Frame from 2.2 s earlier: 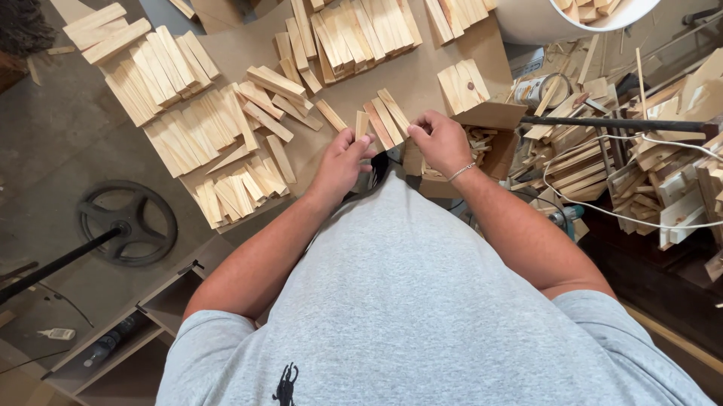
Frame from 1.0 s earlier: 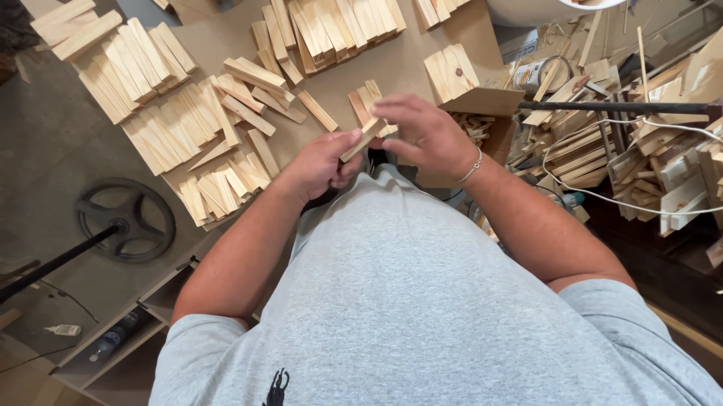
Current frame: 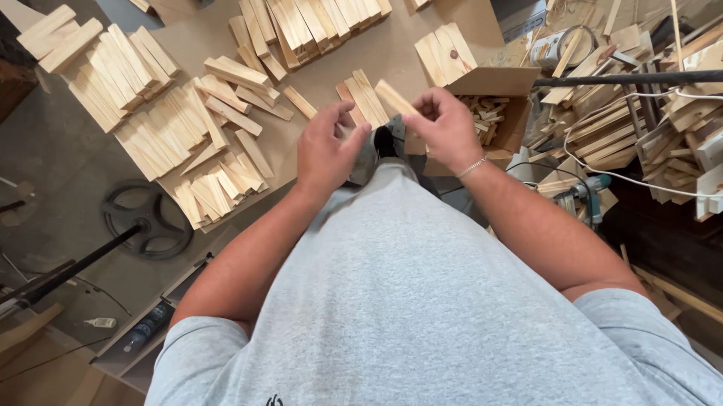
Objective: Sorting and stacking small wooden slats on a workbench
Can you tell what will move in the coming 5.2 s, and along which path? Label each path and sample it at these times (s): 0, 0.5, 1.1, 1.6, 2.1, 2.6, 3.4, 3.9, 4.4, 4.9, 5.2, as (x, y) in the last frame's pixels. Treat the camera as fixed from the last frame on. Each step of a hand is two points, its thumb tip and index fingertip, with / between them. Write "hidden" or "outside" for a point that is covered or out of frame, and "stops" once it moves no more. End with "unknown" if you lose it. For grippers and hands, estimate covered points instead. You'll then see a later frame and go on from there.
short tapered wooden slat: (396, 100) (382, 95) (379, 91) (382, 92) (381, 94) (384, 99) (384, 99) (384, 99) (384, 99) (375, 113) (372, 117)
long pale wooden slat: (369, 96) (369, 96) (369, 96) (369, 96) (369, 96) (369, 96) (370, 92) outside (386, 8) stops
left hand: (368, 130)/(354, 109) (383, 133)/(368, 105) (372, 123)/(370, 108) (378, 123)/(375, 113) (381, 129)/(373, 116) (379, 133)/(370, 117) (370, 148)/(360, 132) (369, 147)/(358, 133) (370, 148)/(359, 132) (373, 146)/(361, 129) (378, 142)/(364, 129)
right hand: (405, 119)/(412, 112) (396, 102)/(397, 105) (395, 128)/(382, 104) (394, 119)/(383, 107) (393, 120)/(383, 109) (386, 127)/(375, 114) (392, 116)/(383, 108) (393, 8)/(389, 3) (397, 21)/outside (384, 126)/(381, 110) (385, 137)/(375, 117)

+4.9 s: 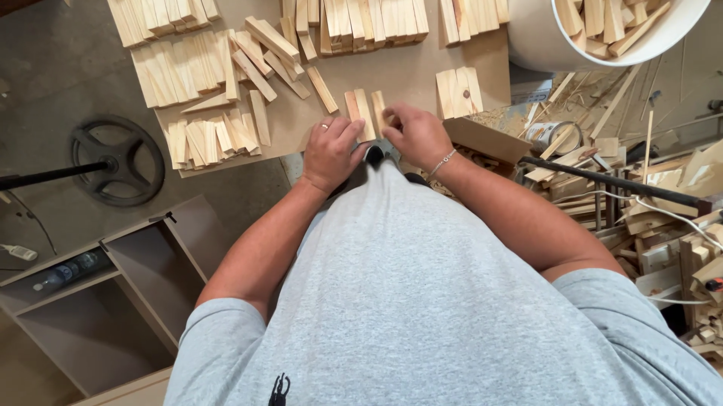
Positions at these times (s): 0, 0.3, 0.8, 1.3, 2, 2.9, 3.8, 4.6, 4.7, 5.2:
short tapered wooden slat: (380, 114) (376, 116) (376, 115) (376, 113) (373, 109) (305, 57) (262, 64) (108, 9) outside outside
left hand: (368, 143)/(363, 123) (373, 141)/(365, 124) (369, 143)/(364, 126) (379, 139)/(365, 126) (380, 140)/(368, 132) (294, 129)/(293, 141) (143, 72)/(161, 80) (129, 42)/(133, 47) (113, 27)/(119, 35) (121, 24)/(114, 3)
right hand: (384, 129)/(386, 114) (381, 139)/(378, 119) (381, 143)/(374, 117) (389, 139)/(384, 114) (374, 119)/(378, 107) (343, 95)/(344, 86) (278, 79)/(283, 87) (314, 99)/(318, 103) (335, 112)/(339, 115) (372, 149)/(371, 154)

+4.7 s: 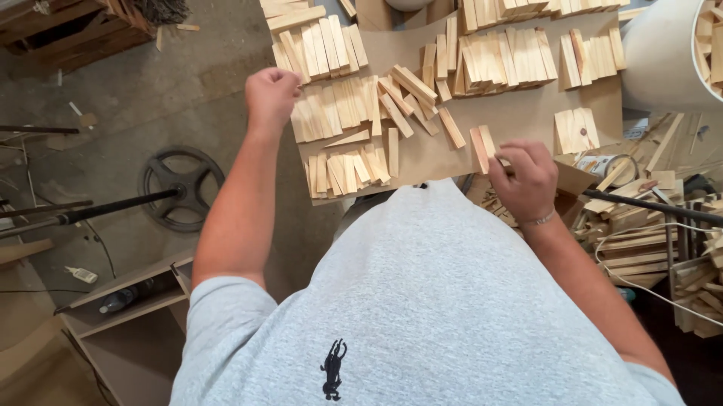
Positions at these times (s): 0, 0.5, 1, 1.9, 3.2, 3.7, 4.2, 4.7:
long thick wooden slat: (296, 18) (296, 18) (296, 18) (296, 18) (512, 126) (579, 34) outside outside
left hand: (299, 80)/(300, 86) (300, 77)/(295, 60) (309, 87)/(304, 64) (307, 74)/(296, 60) (485, 148)/(485, 131) (531, 158)/(524, 147) (436, 199)/(435, 201) (436, 200)/(434, 201)
right hand: (491, 152)/(497, 154) (524, 185)/(521, 190) (530, 207)/(533, 204) (552, 223)/(555, 219) (526, 180)/(523, 174) (579, 54)/(577, 54) outside outside

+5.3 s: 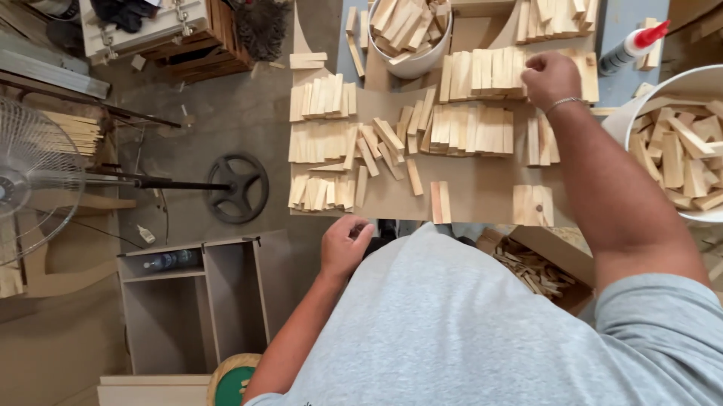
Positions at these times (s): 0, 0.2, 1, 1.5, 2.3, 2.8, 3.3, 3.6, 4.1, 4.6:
pale wooden wedge slat: (308, 58) (308, 58) (317, 51) (394, 145) (412, 198) (344, 157) (293, 133) (293, 101) (295, 96) (301, 96)
short pale wooden slat: (307, 65) (307, 65) (317, 61) (398, 154) (473, 211) (494, 214) stops
left hand: (368, 227)/(368, 229) (359, 212)/(358, 215) (301, 64)/(302, 54) (382, 171)/(381, 148) (406, 191)/(412, 189) (341, 160)/(341, 149) (287, 135)/(285, 131) (285, 106)/(287, 103) (287, 99)/(292, 98) (295, 101)/(298, 97)
right hand: (529, 75)/(523, 68) (532, 85)/(531, 83) (455, 224)/(456, 218) (406, 207)/(411, 196) (461, 219)/(466, 215) (491, 223)/(498, 223) (492, 218)/(498, 219) (489, 216)/(493, 221) (488, 218)/(495, 221) (495, 222)/(497, 226)

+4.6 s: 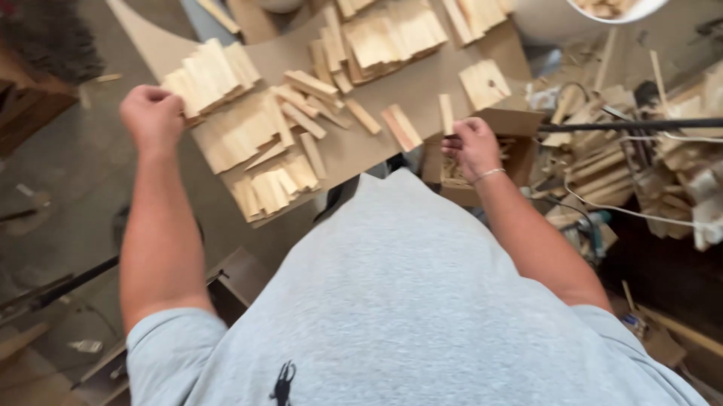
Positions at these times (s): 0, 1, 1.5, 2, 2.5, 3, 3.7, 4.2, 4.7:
short pale wooden slat: (446, 115) (445, 113) (419, 123) (420, 120) (412, 128) (411, 125) (419, 114) (410, 110) (285, 161)
left hand: (173, 104)/(174, 98) (239, 88)/(243, 97) (371, 144)/(367, 144) (386, 162)/(383, 154) (397, 172)/(398, 153) (398, 181)/(399, 159) (384, 179)/(386, 163) (379, 179)/(380, 168) (301, 169)/(304, 172)
right hand: (456, 124)/(460, 126) (451, 124)/(452, 131) (435, 136)/(440, 136) (429, 142)/(426, 129) (418, 148)/(419, 130) (415, 146)/(414, 128) (423, 137)/(424, 128) (417, 132)/(418, 122) (353, 174)/(348, 161)

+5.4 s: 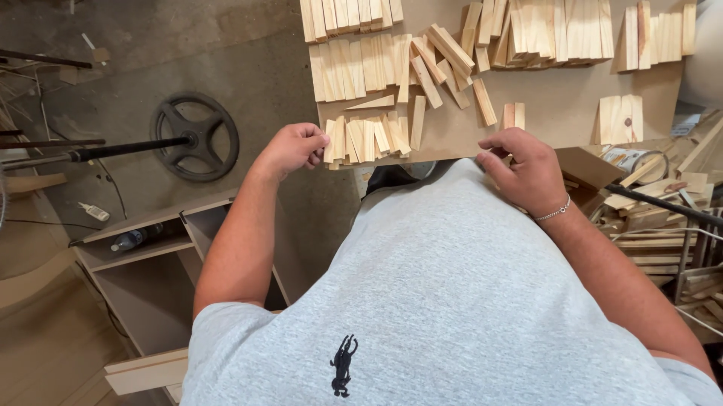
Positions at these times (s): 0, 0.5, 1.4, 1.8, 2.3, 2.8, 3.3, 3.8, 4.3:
light pinkish wooden slat: (427, 82) (427, 82) (468, 117) (526, 132) (530, 126) (525, 126) (523, 127) (531, 126) (538, 119)
left hand: (325, 140)/(323, 146) (321, 136)/(325, 142) (385, 130)/(382, 126) (528, 159)/(521, 138) (525, 175)/(528, 141) (536, 156)/(531, 137) (534, 158)/(533, 136) (506, 155)/(505, 144) (510, 159)/(509, 144)
right hand: (481, 152)/(481, 144) (472, 149)/(472, 139) (492, 124)/(498, 117) (550, 139)/(555, 112) (541, 137)/(551, 128) (547, 139)/(545, 129) (544, 139)/(544, 128) (542, 152)/(550, 127) (531, 155)/(552, 131)

